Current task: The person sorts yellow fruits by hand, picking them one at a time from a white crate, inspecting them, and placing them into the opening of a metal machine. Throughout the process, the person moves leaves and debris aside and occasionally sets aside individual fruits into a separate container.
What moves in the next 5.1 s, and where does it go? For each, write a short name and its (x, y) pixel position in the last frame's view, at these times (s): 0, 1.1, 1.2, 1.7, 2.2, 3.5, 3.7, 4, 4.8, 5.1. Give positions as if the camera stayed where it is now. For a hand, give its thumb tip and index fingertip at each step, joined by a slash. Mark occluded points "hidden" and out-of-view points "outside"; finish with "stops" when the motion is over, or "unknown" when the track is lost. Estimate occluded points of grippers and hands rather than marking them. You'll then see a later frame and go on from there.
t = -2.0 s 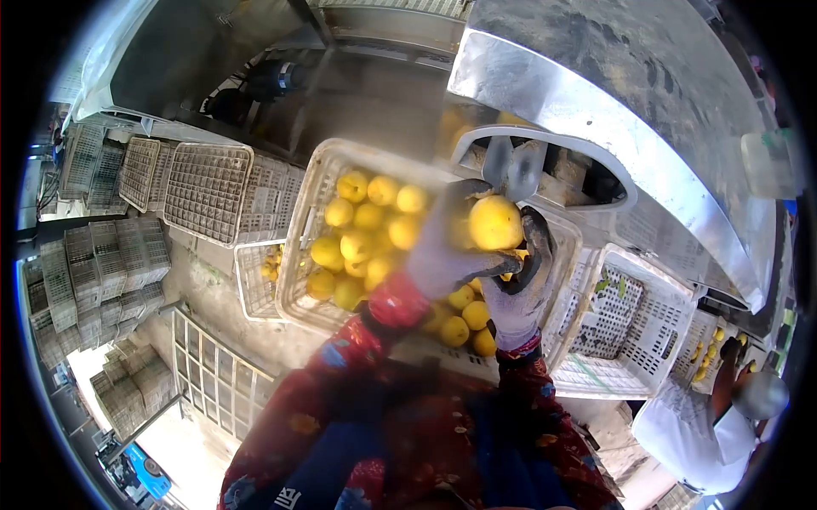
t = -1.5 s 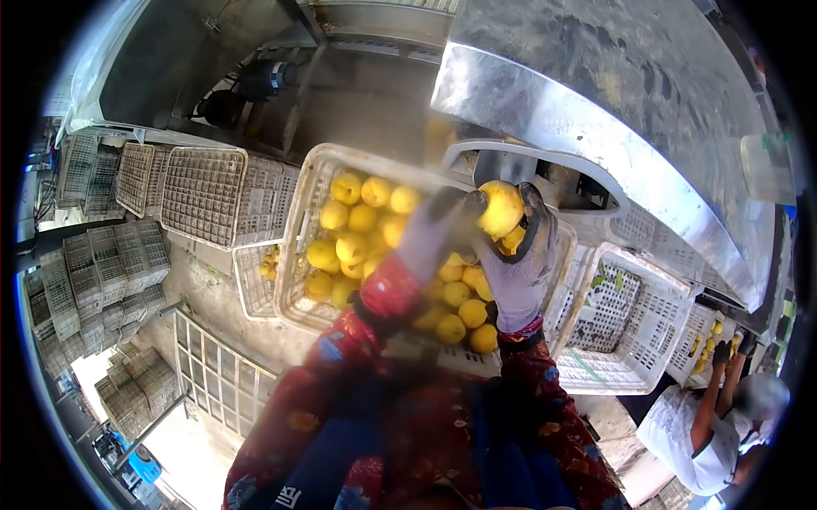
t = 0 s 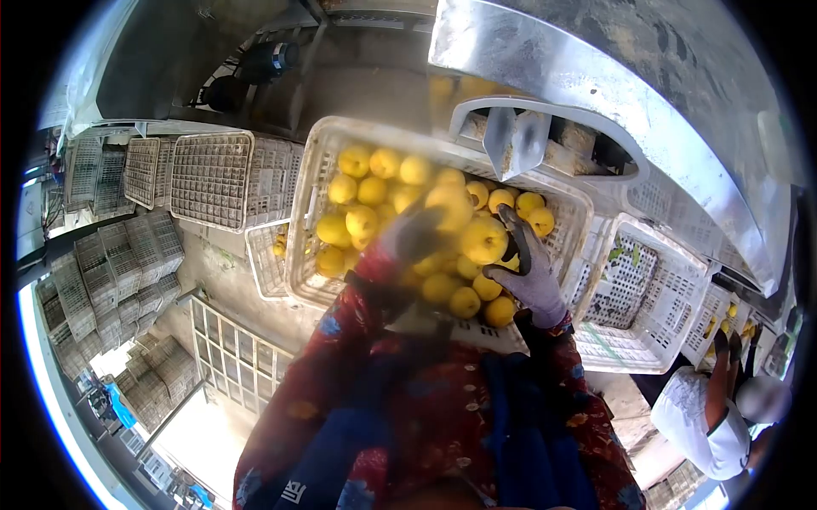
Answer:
yellow fruit: (448, 207) (495, 192) (500, 185) hidden hidden hidden hidden hidden hidden hidden
yellow fruit: hidden hidden hidden hidden hidden (497, 192) (510, 170) (534, 115) hidden hidden
yellow fruit: hidden hidden hidden hidden hidden hidden hidden hidden (419, 210) (428, 226)
left hand: (446, 220)/(451, 196) (502, 223)/(482, 148) (511, 211)/(489, 143) (467, 286)/(468, 270) (439, 283)/(451, 260) (494, 205)/(483, 173) (494, 186)/(486, 155) (437, 223)/(430, 196) (414, 228)/(416, 191) (420, 248)/(424, 199)
right hand: (490, 269)/(507, 208) (477, 230)/(529, 180) (481, 220)/(531, 178) (524, 177)/(554, 152) (502, 262)/(507, 236) (482, 228)/(537, 172) (493, 196)/(549, 156) (506, 124)/(575, 109) (479, 235)/(494, 207) (467, 259)/(502, 217)

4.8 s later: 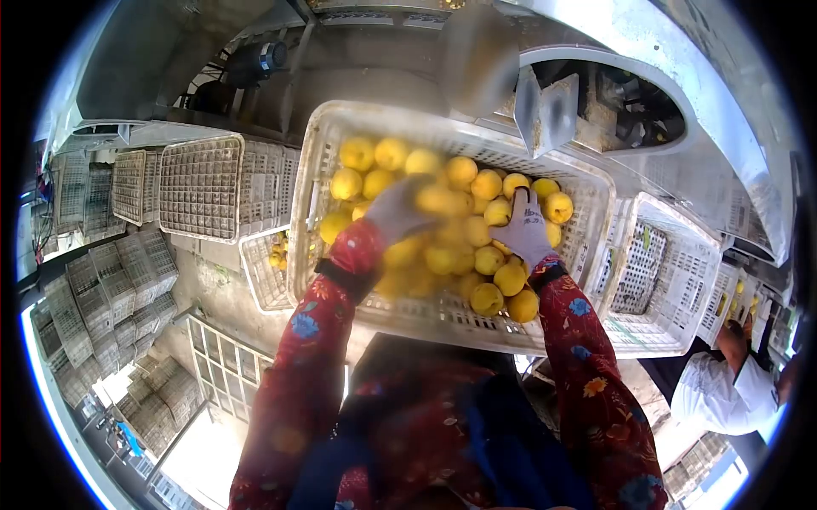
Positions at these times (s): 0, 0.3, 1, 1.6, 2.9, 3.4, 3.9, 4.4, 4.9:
yellow fruit: (435, 200) (458, 211) (503, 159) hidden hidden hidden hidden hidden hidden
yellow fruit: hidden hidden hidden hidden (566, 96) (580, 126) (611, 151) (504, 167) (483, 141)
yellow fruit: hidden hidden hidden hidden (490, 159) (552, 177) (594, 207) (584, 151) hidden
left hand: (431, 220)/(431, 180) (452, 236)/(449, 182) (500, 198)/(484, 115) (450, 258)/(448, 246) (486, 194)/(472, 122) (519, 148)/(511, 112) (582, 173)/(616, 162) (482, 187)/(493, 150) (488, 191)/(489, 166)
right hand: (498, 225)/(512, 194) (504, 246)/(540, 197) (507, 205)/(564, 133) (562, 104)/(624, 97) (541, 101)/(591, 78) (526, 207)/(581, 157) (577, 236)/(611, 182) (566, 172)/(618, 143) (571, 98)/(619, 80)

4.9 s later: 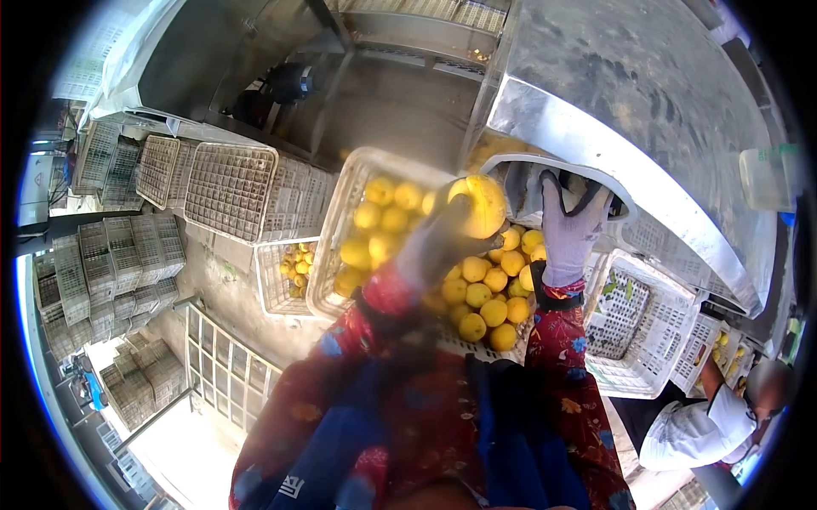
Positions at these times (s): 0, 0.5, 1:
yellow fruit: (476, 207) (539, 177) hidden
left hand: (476, 242)/(479, 224) (478, 243)/(492, 208) (457, 236)/(442, 215)
right hand: (544, 180)/(587, 165) (523, 190)/(568, 172) (531, 238)/(546, 227)

